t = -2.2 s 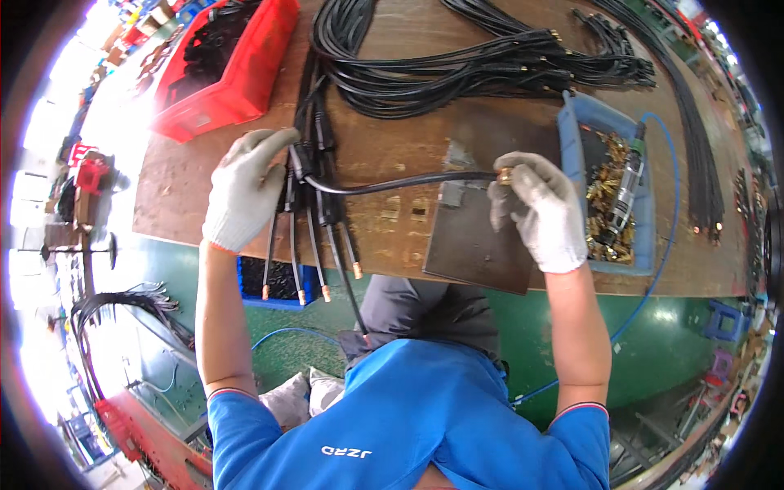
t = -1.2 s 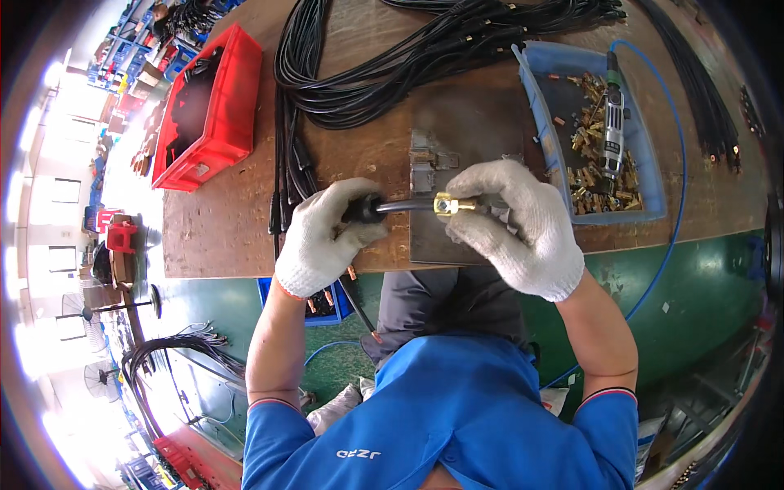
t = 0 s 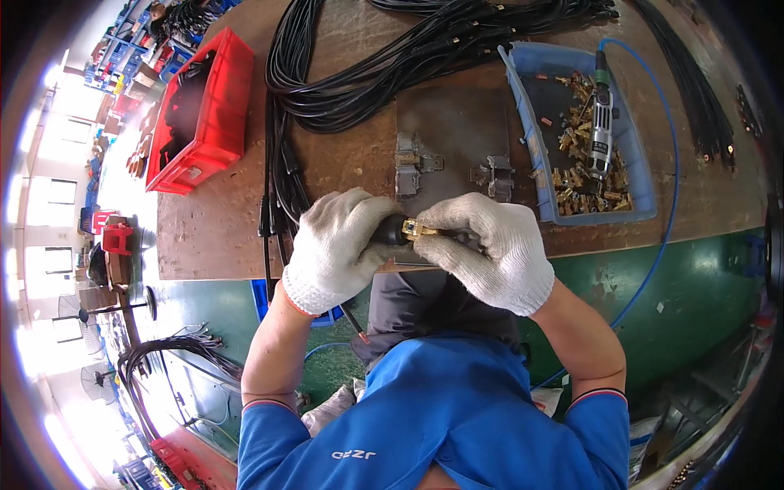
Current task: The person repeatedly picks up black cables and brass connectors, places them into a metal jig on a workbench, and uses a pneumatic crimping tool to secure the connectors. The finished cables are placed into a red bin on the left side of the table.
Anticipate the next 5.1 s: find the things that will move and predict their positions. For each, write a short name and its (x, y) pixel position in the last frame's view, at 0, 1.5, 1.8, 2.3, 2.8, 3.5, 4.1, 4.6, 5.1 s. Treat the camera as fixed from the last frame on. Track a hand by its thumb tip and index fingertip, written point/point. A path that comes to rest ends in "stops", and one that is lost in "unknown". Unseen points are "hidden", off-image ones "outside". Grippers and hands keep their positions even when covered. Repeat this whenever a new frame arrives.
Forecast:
black cable with sleeve and brass end: (390, 229) (374, 104) (389, 77) (406, 78) (390, 130) (409, 158) (462, 49) (462, 49) hidden
black cable with sleeve: (289, 159) (289, 159) (289, 159) (289, 159) (289, 159) (289, 159) (289, 159) (295, 158) (299, 139)
left hand: (386, 247)/(393, 206) (308, 58)/(368, 41) (421, 64)/(431, 77) (433, 82)/(444, 85) (332, 91)/(384, 107) (351, 130)/(426, 135) (226, 230)/(241, 219) (327, 235)/(335, 223) (355, 183)/(376, 167)
right hand: (423, 249)/(426, 224) (422, 86)/(409, 92) (412, 46)/(389, 73) (424, 69)/(409, 81) (446, 114)/(443, 101) (413, 159)/(419, 127) (354, 308)/(382, 307) (373, 294)/(376, 286) (404, 195)/(414, 172)

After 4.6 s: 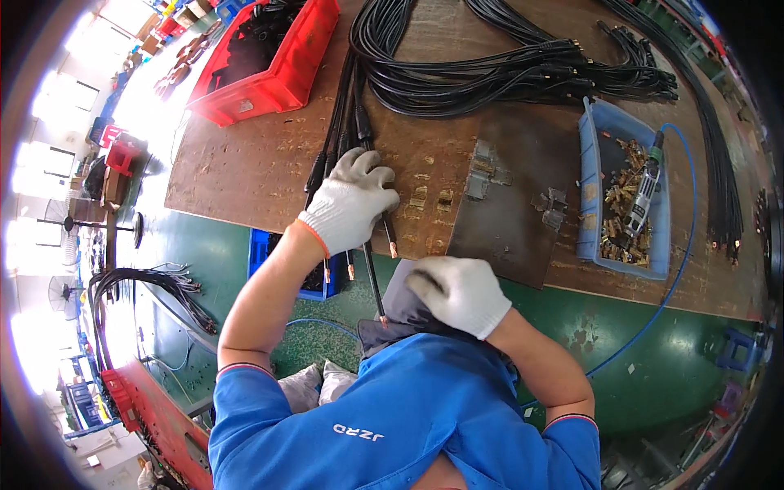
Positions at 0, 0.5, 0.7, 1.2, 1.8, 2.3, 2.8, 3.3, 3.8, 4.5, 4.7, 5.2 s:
black cable with sleeve: (364, 125) (377, 107) (367, 111) (376, 125) (370, 113) (369, 114) (370, 111) (368, 114) (369, 115) (362, 117) stops
brass connector: hidden hidden hidden hidden hidden hidden (582, 201) (507, 159) (503, 158) (485, 166) stops
left hand: (375, 210)/(388, 201) (425, 169)/(451, 161) (423, 169)/(443, 154) (446, 178)/(464, 165) (453, 177)/(478, 163) (448, 174)/(481, 163) (443, 168)/(482, 152) (445, 162)/(485, 142) (449, 162)/(490, 141) (460, 170)/(475, 155) (461, 172)/(465, 160) (464, 171)/(469, 162)
right hand: (415, 280)/(416, 273) (470, 196)/(485, 178) (477, 189)/(487, 191) (597, 204)/(598, 193) (603, 247)/(611, 237) (602, 244)/(605, 234) (599, 203)/(584, 181) (525, 160)/(510, 149) (519, 158)/(502, 149) (498, 164)/(493, 161) (492, 172)/(491, 170) (491, 171)/(494, 160)

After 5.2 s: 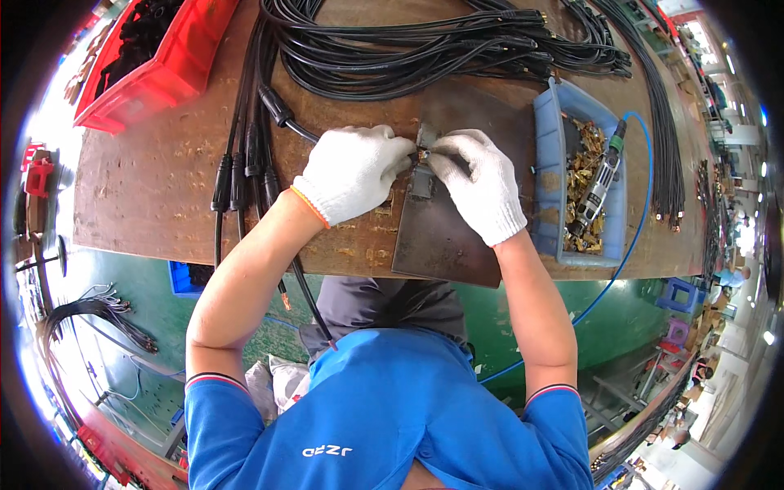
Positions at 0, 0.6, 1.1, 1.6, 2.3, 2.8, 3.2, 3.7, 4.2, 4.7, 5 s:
silver and green pneumatic tool with blue hose: (604, 179) (604, 179) (608, 173) (653, 194) (532, 111) (484, 89) (495, 108) (488, 90) (623, 158) (596, 147) (602, 168)
right hand: (436, 160)/(439, 146) (433, 155)/(438, 146) (598, 185)/(627, 176) (663, 175)/(658, 161) (498, 97)/(513, 70) (427, 121)/(434, 79) (489, 87)/(463, 87) (433, 89)/(440, 74) (631, 121)/(629, 135) (574, 125)/(586, 112) (446, 149)/(437, 136)

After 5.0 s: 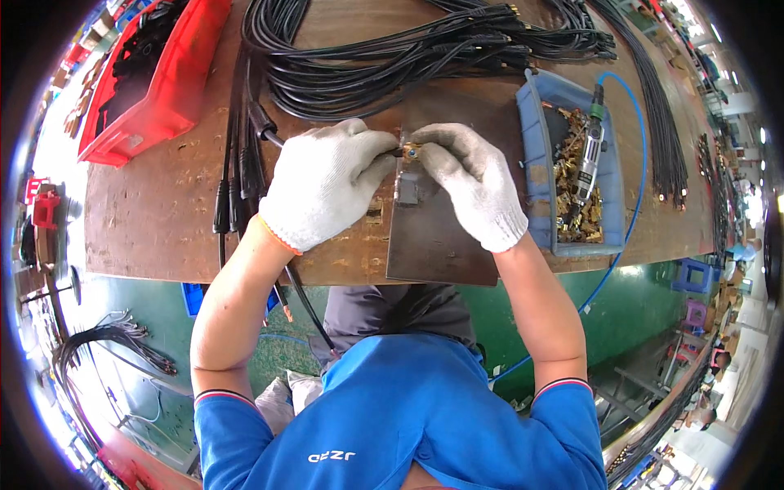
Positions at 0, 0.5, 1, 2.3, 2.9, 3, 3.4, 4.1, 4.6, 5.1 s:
black cable with sleeve: (262, 121) (268, 118) (271, 102) (347, 161) (371, 137) (383, 94) (376, 69) (402, 76) (370, 95) (359, 162)
brass connector: (410, 152) (429, 157) (443, 95) (367, 163) (402, 132) (432, 97) (424, 99) (409, 102) (399, 105) (360, 174)
left hand: (387, 162)/(388, 144) (392, 171)/(394, 155) (278, 127)/(285, 86) (365, 187)/(365, 140) (374, 154)/(405, 87) (397, 97)/(421, 35) (362, 5)/(417, 21) (434, 91)/(445, 94) (357, 42)/(390, 78) (327, 98)/(395, 121)
right hand: (426, 154)/(417, 143) (433, 153)/(421, 149) (462, 82)/(445, 83) (399, 167)/(398, 154) (403, 137)/(405, 124) (420, 83)/(419, 84) (434, 66)/(411, 75) (443, 67)/(415, 72) (489, 84)/(463, 80) (356, 192)/(376, 146)

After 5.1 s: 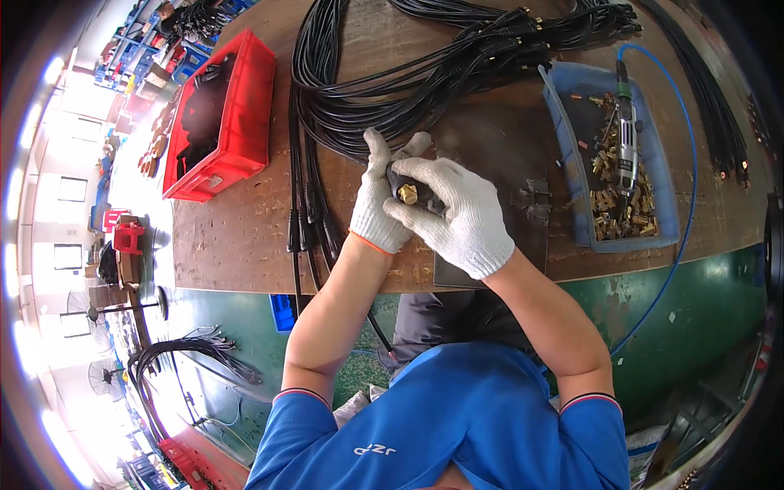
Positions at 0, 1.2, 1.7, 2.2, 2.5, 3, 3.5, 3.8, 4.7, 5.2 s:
black cable with sleeve: (404, 184) (405, 202) (488, 116) stops
black cable with sleeve: (328, 235) (328, 235) (328, 235) (330, 224) (328, 224) (310, 224) (307, 234) stops
brass connector: (408, 194) (433, 232) (475, 174) (515, 119) stops
brass connector: hidden hidden hidden hidden hidden hidden hidden hidden (553, 202) (467, 189)
left hand: (360, 134)/(425, 143) (335, 141)/(405, 122) (306, 231)/(303, 215) (380, 256)/(381, 238) (390, 249)/(393, 233) (383, 268)/(401, 245) (402, 256)/(411, 236) (406, 239)/(410, 224) (411, 235)/(436, 204) (409, 223)/(428, 190)
right hand: (394, 209)/(401, 168) (402, 233)/(397, 203) (414, 250)/(416, 249) (380, 313)/(395, 307) (367, 336)/(386, 334) (437, 270)/(437, 253) (447, 249)/(450, 242) (592, 175)/(589, 165) (570, 192)/(558, 181) (486, 181)/(466, 174)

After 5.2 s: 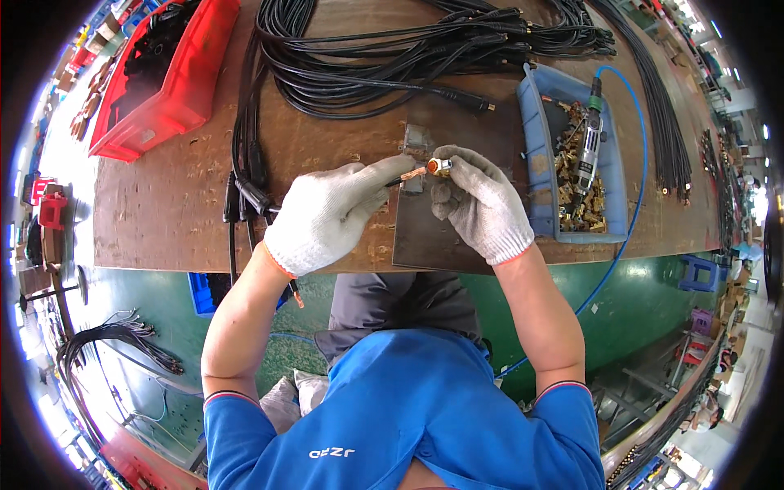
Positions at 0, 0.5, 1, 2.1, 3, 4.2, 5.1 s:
black cable with sleeve: (254, 196) (255, 194) (255, 191) (248, 178) (253, 177) stops
brass connector: (439, 167) (436, 171) (423, 181) (415, 154) (424, 158) stops
silver and green pneumatic tool with blue hose: (592, 141) (592, 141) (592, 141) (592, 141) (593, 137) (502, 95) (460, 99)
left hand: (373, 196)/(398, 162) (376, 197)/(404, 161) (387, 198)/(405, 172) (390, 161)/(396, 145) stops
right hand: (461, 161)/(439, 152) (456, 163)/(434, 159) (438, 174)/(429, 166) (428, 157)/(430, 150) (579, 134)/(596, 124) (489, 83)/(491, 54) (469, 72)/(424, 89)

